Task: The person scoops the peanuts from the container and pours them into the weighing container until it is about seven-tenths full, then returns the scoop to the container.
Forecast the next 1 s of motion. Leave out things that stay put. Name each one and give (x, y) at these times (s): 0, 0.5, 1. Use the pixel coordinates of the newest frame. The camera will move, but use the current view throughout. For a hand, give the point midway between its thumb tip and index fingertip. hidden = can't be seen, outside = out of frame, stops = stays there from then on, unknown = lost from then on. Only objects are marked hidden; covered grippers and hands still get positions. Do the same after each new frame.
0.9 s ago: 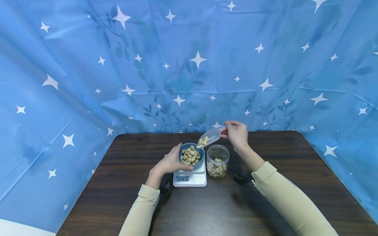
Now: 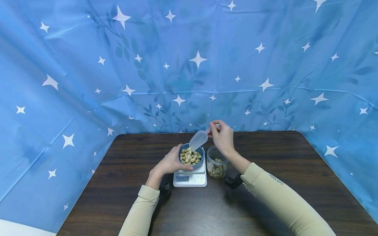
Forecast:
translucent plastic scoop: (199, 139) (211, 136) (224, 145)
right hand: (213, 123) (227, 119) (241, 128)

